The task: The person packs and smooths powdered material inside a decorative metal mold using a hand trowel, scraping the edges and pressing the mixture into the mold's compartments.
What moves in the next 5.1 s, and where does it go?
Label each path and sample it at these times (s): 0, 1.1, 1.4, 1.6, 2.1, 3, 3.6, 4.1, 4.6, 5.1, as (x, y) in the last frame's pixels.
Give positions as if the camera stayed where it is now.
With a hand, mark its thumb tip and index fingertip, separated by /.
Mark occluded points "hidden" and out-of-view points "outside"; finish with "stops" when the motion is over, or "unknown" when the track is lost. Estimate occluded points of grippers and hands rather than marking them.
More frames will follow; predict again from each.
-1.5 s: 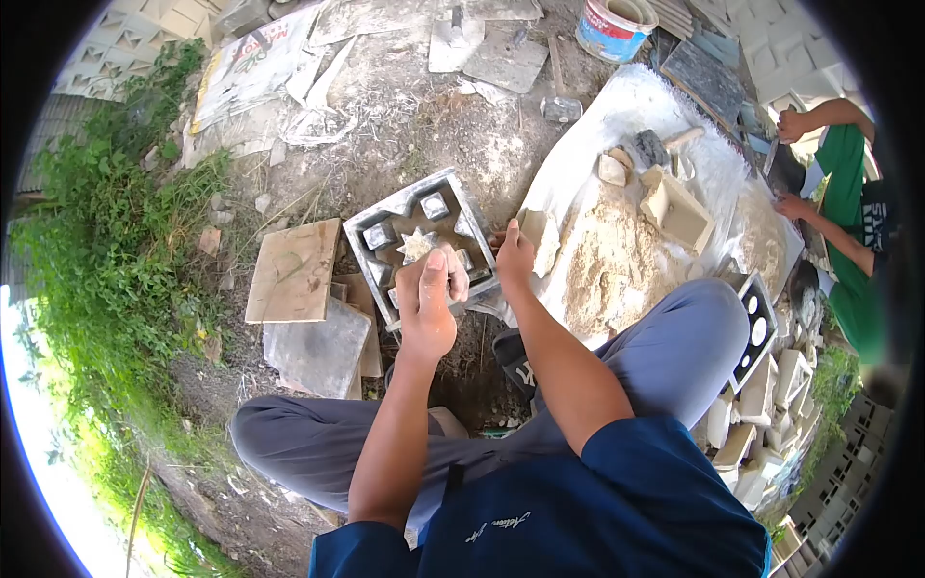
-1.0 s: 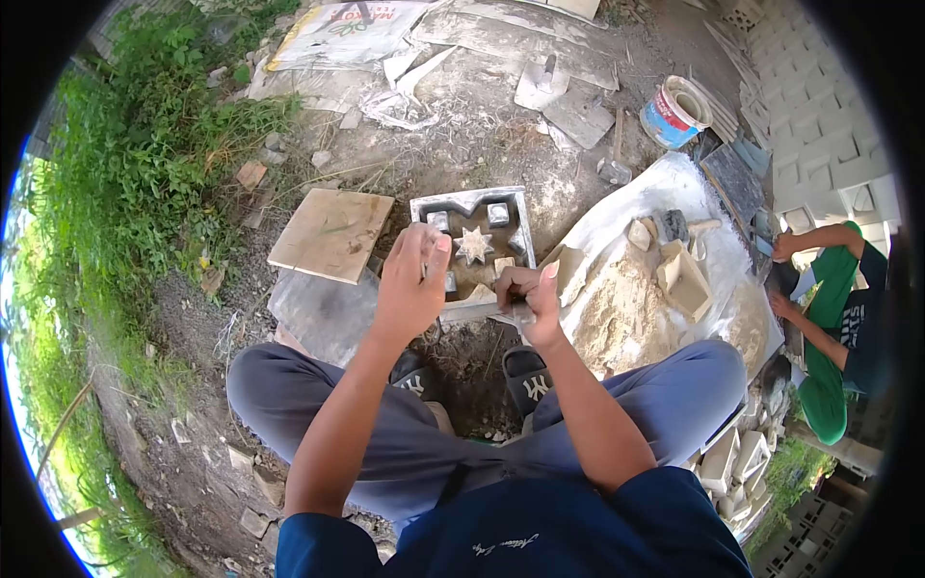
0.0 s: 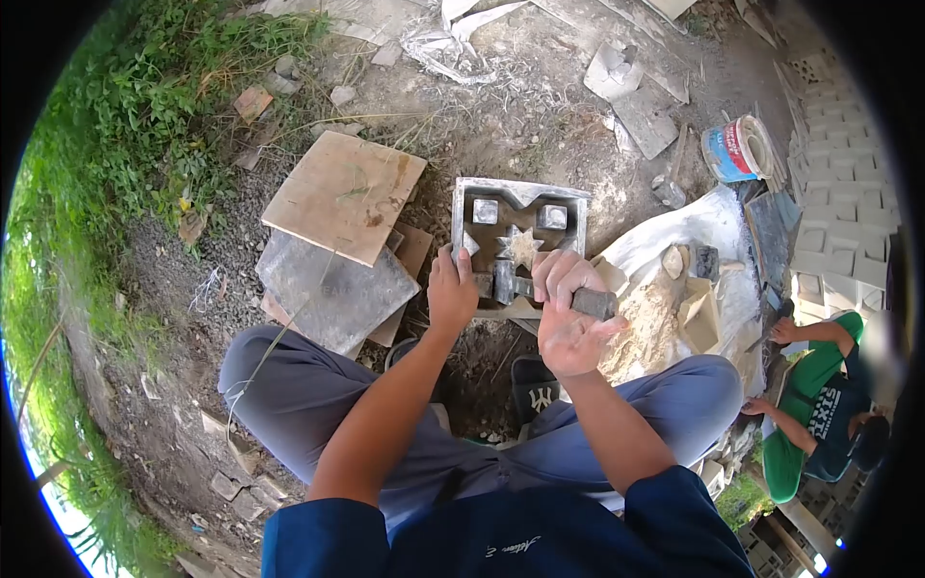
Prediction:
flat-headed metal tamping bar: (538, 290) (523, 293) (517, 297) (518, 296) (521, 296) (528, 312) (521, 299) (522, 298) (522, 303) (526, 305)
left hand: (466, 253)/(454, 246) (454, 250)/(461, 262) stops
right hand: (627, 324)/(560, 303) (518, 272)/(523, 304) (527, 290)/(532, 318) (522, 285)/(534, 312) (524, 284)/(529, 313) (534, 289)/(532, 320) (559, 258)/(547, 298) (551, 264)/(538, 297) (549, 266)/(541, 306) (552, 270)/(544, 307)

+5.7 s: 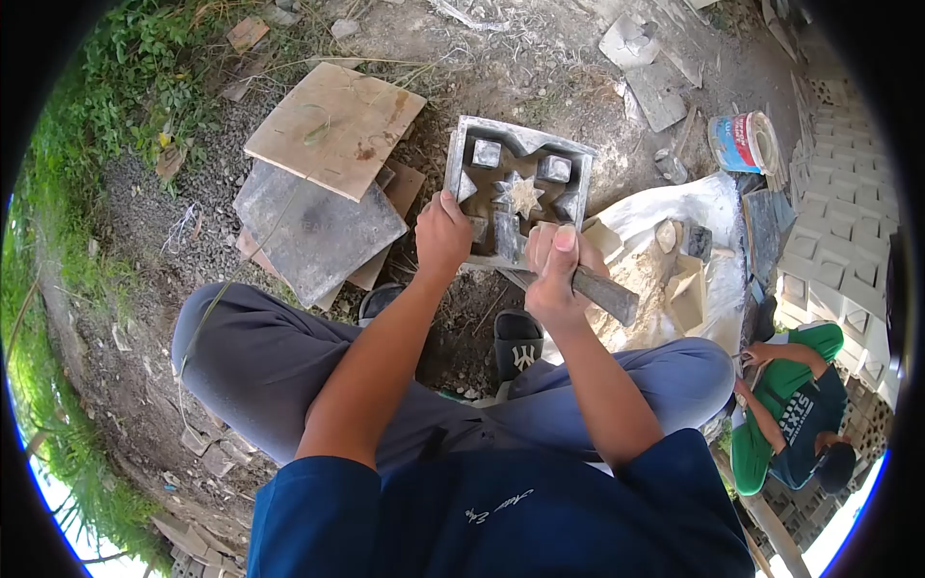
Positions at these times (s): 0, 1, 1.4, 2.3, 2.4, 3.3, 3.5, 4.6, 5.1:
flat-headed metal tamping bar: (556, 269) (557, 265) (551, 252) (548, 245) (555, 258) (559, 274) (558, 274) (553, 248) (557, 252)
right hand: (561, 231)/(554, 270) (564, 235)/(551, 264) (562, 224)/(546, 254) (566, 204)/(546, 241) (572, 221)/(551, 255) (578, 299)/(583, 314) (587, 280)/(592, 313) (592, 215)/(588, 267) (567, 211)/(576, 264)

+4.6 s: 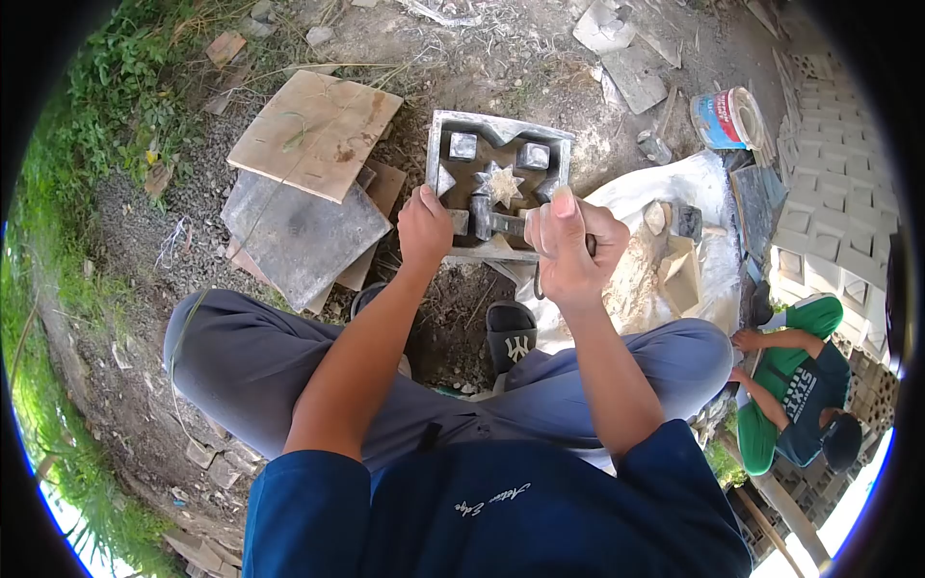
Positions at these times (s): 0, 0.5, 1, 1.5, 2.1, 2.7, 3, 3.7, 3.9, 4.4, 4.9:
flat-headed metal tamping bar: (523, 228) (528, 233) (526, 229) (526, 227) (520, 214) (479, 192) (475, 189) (477, 205) (482, 193) (473, 187) (467, 198)
right hand: (559, 192)/(562, 245) (535, 190)/(550, 243) (536, 186)/(552, 239) (557, 196)/(562, 248) (517, 166)/(519, 210) (533, 160)/(511, 205) (483, 129)/(488, 180) (473, 164)/(485, 201) (483, 132)/(492, 183) (436, 128)/(459, 172) (419, 154)/(453, 188)

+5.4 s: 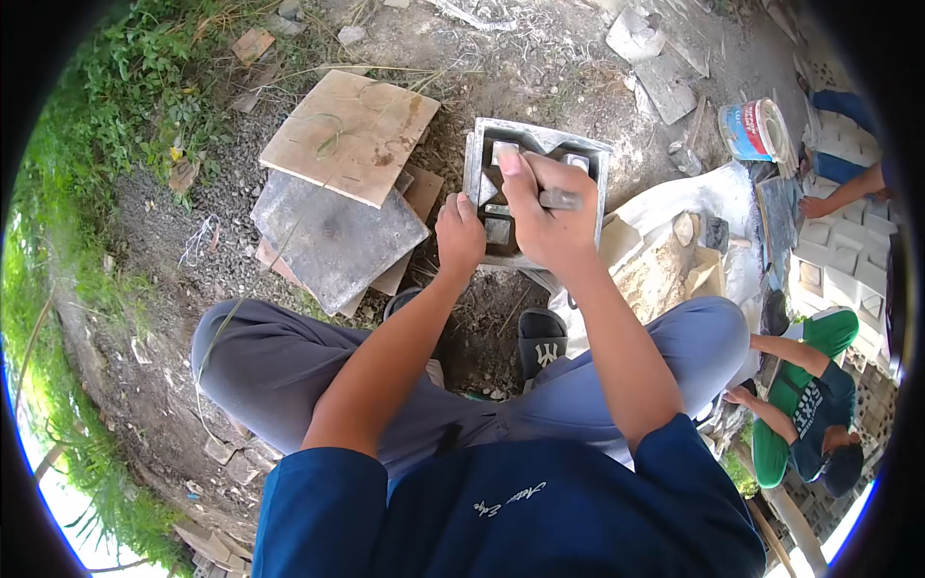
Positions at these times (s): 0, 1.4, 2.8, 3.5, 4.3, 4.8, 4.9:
flat-headed metal tamping bar: (532, 204) (579, 195) (510, 213) (528, 210) (530, 213) (537, 207) (539, 209)
right hand: (499, 160)/(525, 198) (625, 179)/(611, 223) (464, 243)/(505, 256) (479, 251)/(522, 259) (473, 283)/(525, 268) (492, 312)/(548, 274) (508, 294)/(560, 268)

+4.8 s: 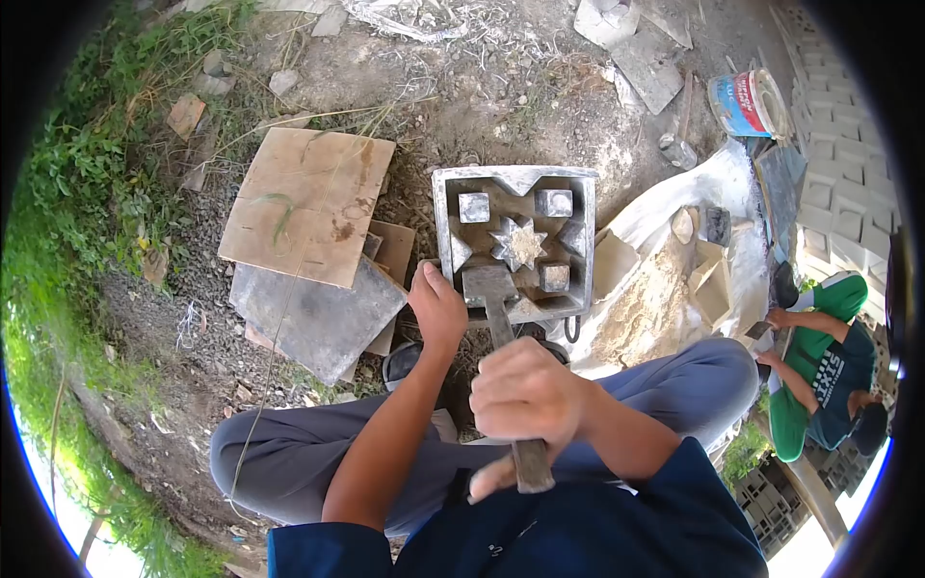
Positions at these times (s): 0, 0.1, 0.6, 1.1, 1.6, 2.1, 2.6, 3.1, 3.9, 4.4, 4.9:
flat-headed metal tamping bar: (504, 341) (510, 334) (512, 324) (500, 325) (498, 321) (548, 296) (647, 278) (647, 307) (626, 343) (693, 314) (656, 259)
left hand: (430, 266)/(439, 281) (430, 267)/(438, 283) (429, 268)/(440, 278) (432, 268)/(441, 282) (430, 265)/(439, 280) (424, 259)/(434, 271) (484, 283)/(522, 288) (472, 264)/(504, 273) (471, 259)/(496, 270) (515, 256)/(526, 259) (620, 231)/(598, 226)
right hand: (462, 480)/(519, 423) (479, 448)/(535, 401) (467, 395)/(523, 391) (449, 379)/(506, 385) (453, 400)/(512, 395) (618, 320)/(592, 360) (785, 334)/(755, 364) (772, 361)/(725, 390) (617, 392)/(622, 393) (793, 370)/(765, 387) (708, 317)/(702, 297)

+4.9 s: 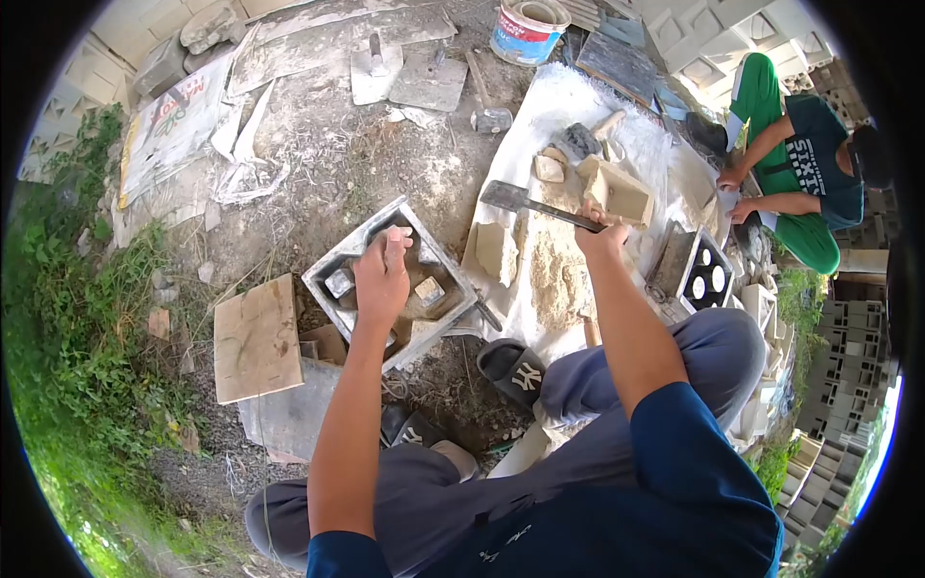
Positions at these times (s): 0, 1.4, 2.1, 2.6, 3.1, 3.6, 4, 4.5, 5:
thin metal scraper: hidden (672, 320) (672, 320) (659, 339) (693, 342) (657, 283) (463, 271) (419, 346) (428, 381)
left hand: (395, 229)/(403, 235) (616, 290)/(597, 259) (602, 335)/(613, 301) (579, 333)/(584, 300) (568, 315)/(564, 285) (478, 303)/(455, 271) (378, 330)/(357, 312) (360, 335)/(343, 320) (376, 350)/(362, 335)
right hand: (621, 218)/(603, 208) (770, 322)/(768, 306) (659, 336)/(674, 321) (648, 355)/(648, 351) (674, 346)/(665, 357) (644, 288)/(648, 285) (505, 219)/(490, 213) (469, 280)/(473, 283) (429, 303)/(453, 331)

